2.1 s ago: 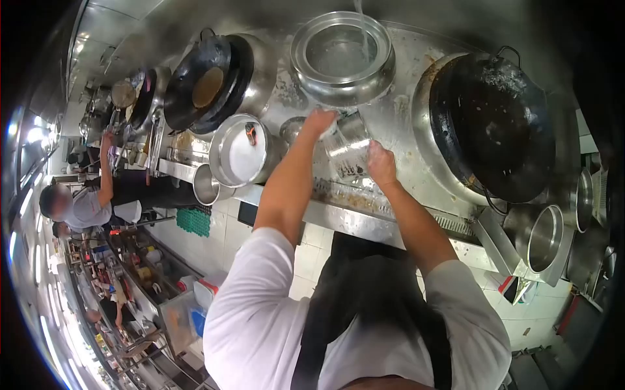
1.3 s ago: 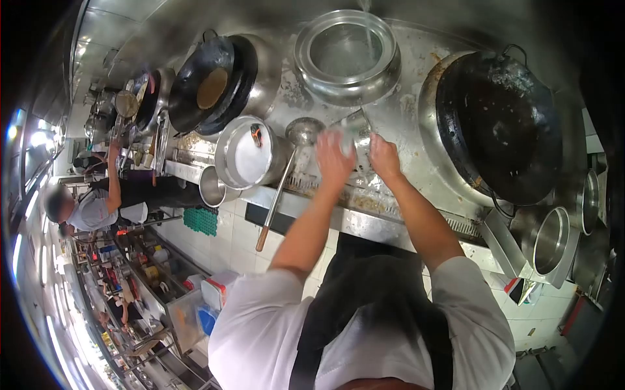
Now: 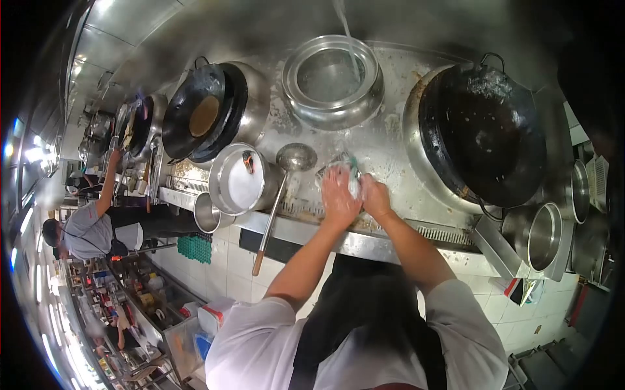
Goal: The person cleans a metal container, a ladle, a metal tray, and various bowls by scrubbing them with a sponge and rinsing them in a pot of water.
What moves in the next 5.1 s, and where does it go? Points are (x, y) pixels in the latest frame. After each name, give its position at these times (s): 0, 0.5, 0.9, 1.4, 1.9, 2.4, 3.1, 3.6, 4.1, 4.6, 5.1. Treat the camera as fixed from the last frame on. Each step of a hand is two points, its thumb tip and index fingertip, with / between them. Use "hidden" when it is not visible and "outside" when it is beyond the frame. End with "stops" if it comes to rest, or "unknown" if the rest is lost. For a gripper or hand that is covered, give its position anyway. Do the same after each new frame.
round steel container: (344, 174) (349, 187) (365, 211) (361, 214) (362, 177) (365, 157) (357, 171) (361, 139) (373, 178) (373, 181) (354, 182)
green scouring sponge: (350, 176) (334, 179) (352, 186) (347, 188) (317, 170) (327, 124) (332, 132) (340, 176) (232, 163) (244, 188) (244, 188)
left hand: (357, 179)/(343, 162) (340, 172)/(324, 165) (357, 190)/(343, 178) (355, 192)/(343, 183) (318, 178)/(320, 165) (334, 141)/(332, 126) (336, 142)/(336, 135) (326, 160)/(346, 160) (238, 165)/(224, 161) (379, 223)/(383, 209) (353, 211)/(363, 197)
right hand: (361, 177)/(362, 180) (366, 188)/(367, 190) (356, 175)/(360, 177) (358, 188)/(362, 190) (399, 172)/(389, 174) (413, 144)/(396, 151) (376, 139)/(376, 146) (375, 144)/(380, 149) (363, 216)/(366, 208) (402, 181)/(403, 164) (376, 174)/(359, 154)

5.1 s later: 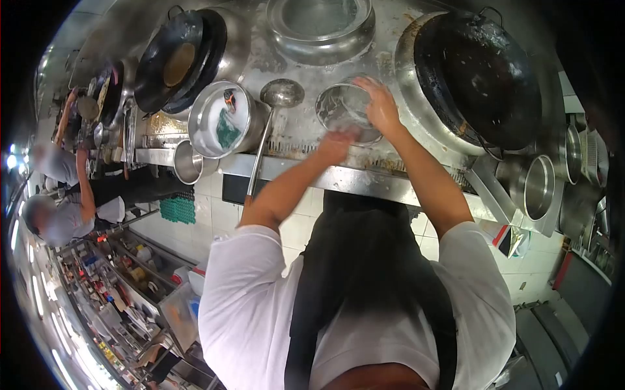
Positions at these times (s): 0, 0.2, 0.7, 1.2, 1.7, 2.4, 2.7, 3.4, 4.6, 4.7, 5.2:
round steel container: (349, 113) (342, 110) (336, 109) (346, 105) (342, 93) (336, 95) (335, 94) (335, 87) (341, 80) (346, 82) (336, 77)
left hand: (347, 146)/(357, 131) (322, 125)/(327, 108) (304, 128)/(304, 120) (212, 125)/(208, 124) (358, 120)/(354, 104) (354, 108)/(349, 98) (350, 115)/(349, 102) (340, 102)/(340, 93) (364, 104)/(362, 97) (375, 109)/(376, 102) (356, 103)/(355, 94)
right hand: (374, 103)/(355, 82) (359, 101)/(338, 83) (346, 91)/(330, 79) (347, 97)/(330, 80) (329, 98)/(319, 88) (338, 102)/(317, 83) (341, 106)/(320, 87) (333, 92)/(313, 83) (364, 102)/(354, 78) (371, 106)/(366, 83) (349, 87)/(325, 71)

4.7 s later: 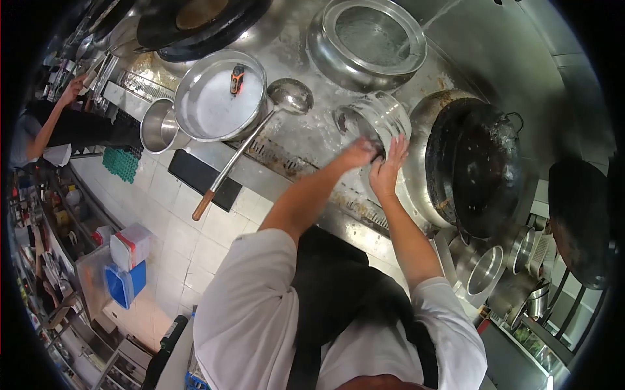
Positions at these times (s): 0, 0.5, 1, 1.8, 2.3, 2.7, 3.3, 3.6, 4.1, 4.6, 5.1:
round steel container: (373, 125) (366, 115) (381, 130) (388, 149) (388, 152) (366, 142) (517, 291) (496, 306) (497, 283) stops
green scouring sponge: hidden hidden (278, 90) (240, 101) (221, 107) stops
steel ladle with wooden handle: (249, 141) (249, 141) (249, 141) (249, 141) (249, 141) (249, 141) (249, 141) (249, 141) (249, 141) (244, 145) (320, 135)
left hand: (373, 153)/(375, 147) (358, 140)/(361, 131) (297, 111)/(297, 93) unknown
right hand: (380, 156)/(390, 134) (371, 129)/(359, 102) (401, 146)/(414, 126) (397, 176)/(421, 175) (399, 222)/(412, 222) (381, 171)/(401, 167) (502, 314)/(504, 310) (484, 314)/(484, 315) (469, 288)/(469, 291) (454, 262)/(459, 258) (337, 199)/(344, 198)

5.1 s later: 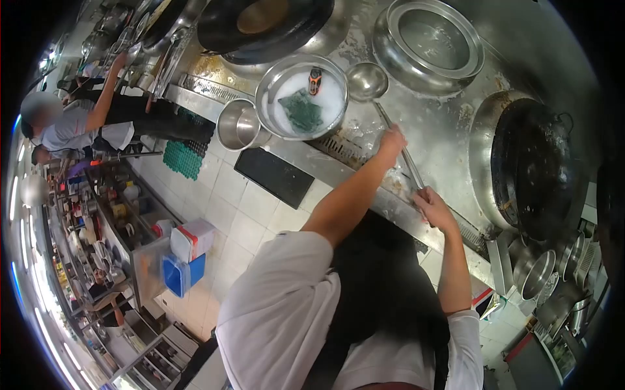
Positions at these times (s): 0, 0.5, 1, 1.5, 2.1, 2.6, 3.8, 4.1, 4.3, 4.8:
green scouring sponge: (302, 110) (308, 116) (477, 168) (465, 173) (450, 162) (448, 174) (429, 126) (429, 132) (425, 116) (412, 128)
steel ladle with wooden handle: (395, 136) (422, 141) (436, 130) (437, 138) (440, 151) (436, 150) (449, 179) stops
left hand: (401, 132)/(399, 131) (318, 124)/(301, 97) (466, 178)/(480, 156) (456, 176)/(472, 161) (446, 168)/(453, 148) (442, 178)/(452, 166) (439, 136)/(438, 128) (441, 143)/(439, 134) (434, 110)/(435, 109) (420, 135)/(414, 118)
right hand: (415, 198)/(421, 197) (452, 202)/(459, 194) (479, 180)/(481, 173) (472, 192)/(474, 188) (462, 209)/(470, 215) (457, 205)/(464, 212) (462, 218)/(470, 220) (470, 221)/(480, 223) (473, 216)/(485, 217) (459, 216)/(459, 229)

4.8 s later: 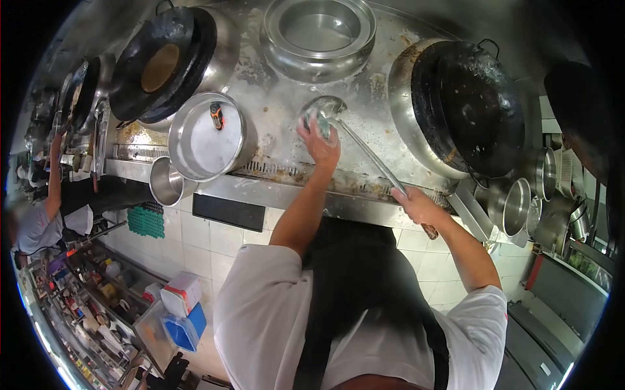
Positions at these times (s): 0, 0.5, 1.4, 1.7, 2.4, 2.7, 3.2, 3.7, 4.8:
green scouring sponge: (316, 123) (333, 111) (322, 108) (339, 108) (307, 104) (335, 114) (302, 107) (289, 104) (303, 112)
steel ladle with wooden handle: (371, 155) (379, 163) (377, 162) (373, 155) (371, 161) (373, 155) (363, 171) (360, 157) (370, 164)
left hand: (327, 126)/(314, 113) (326, 126)/(328, 109) (323, 118)/(328, 102) (338, 120)/(346, 113) (307, 106)/(300, 96) (331, 109)/(340, 104) (309, 111)/(292, 112) (305, 112)/(293, 105) (311, 110)/(314, 114)
right hand: (394, 189)/(402, 200) (412, 182)/(398, 193) (404, 189)/(398, 195) (402, 181)/(407, 177) (400, 198)/(406, 189) (402, 191)/(410, 182) (385, 213)/(390, 206) (394, 209)/(393, 191) (396, 223)/(395, 212)

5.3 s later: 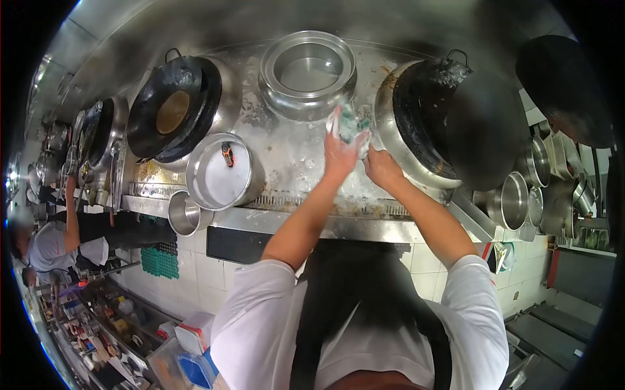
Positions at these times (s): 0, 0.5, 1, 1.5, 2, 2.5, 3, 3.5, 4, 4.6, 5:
green scouring sponge: (350, 127) (323, 114) (346, 142) (313, 147) (315, 180) stops
steel ladle with wooden handle: (381, 169) (384, 174) (412, 180) (463, 216) (549, 262) (548, 230) (550, 222) stops
narrow rectangular metal tray: (473, 214) (473, 214) (473, 214) (473, 214) (473, 214) (473, 214) (473, 214) (473, 214) (476, 220) (426, 204) (367, 181)
left hand: (357, 131)/(342, 116) (330, 122)/(325, 111) (352, 157)/(349, 125) (326, 155)/(315, 142) (331, 189)/(315, 165) (338, 187)/(319, 173) (424, 184)/(417, 177) (503, 203)/(492, 201) (501, 213)/(491, 209) (390, 189)/(386, 183) (231, 174)/(225, 173)
right hand: (367, 156)/(367, 150) (348, 144)/(352, 149) (356, 168)/(348, 168) (416, 189)/(416, 181) (543, 227)/(545, 225) (532, 217)/(528, 210) (535, 211)/(536, 202) (538, 220)/(544, 227) (503, 231)/(490, 231) (454, 215)/(448, 211) (395, 188)/(389, 185)

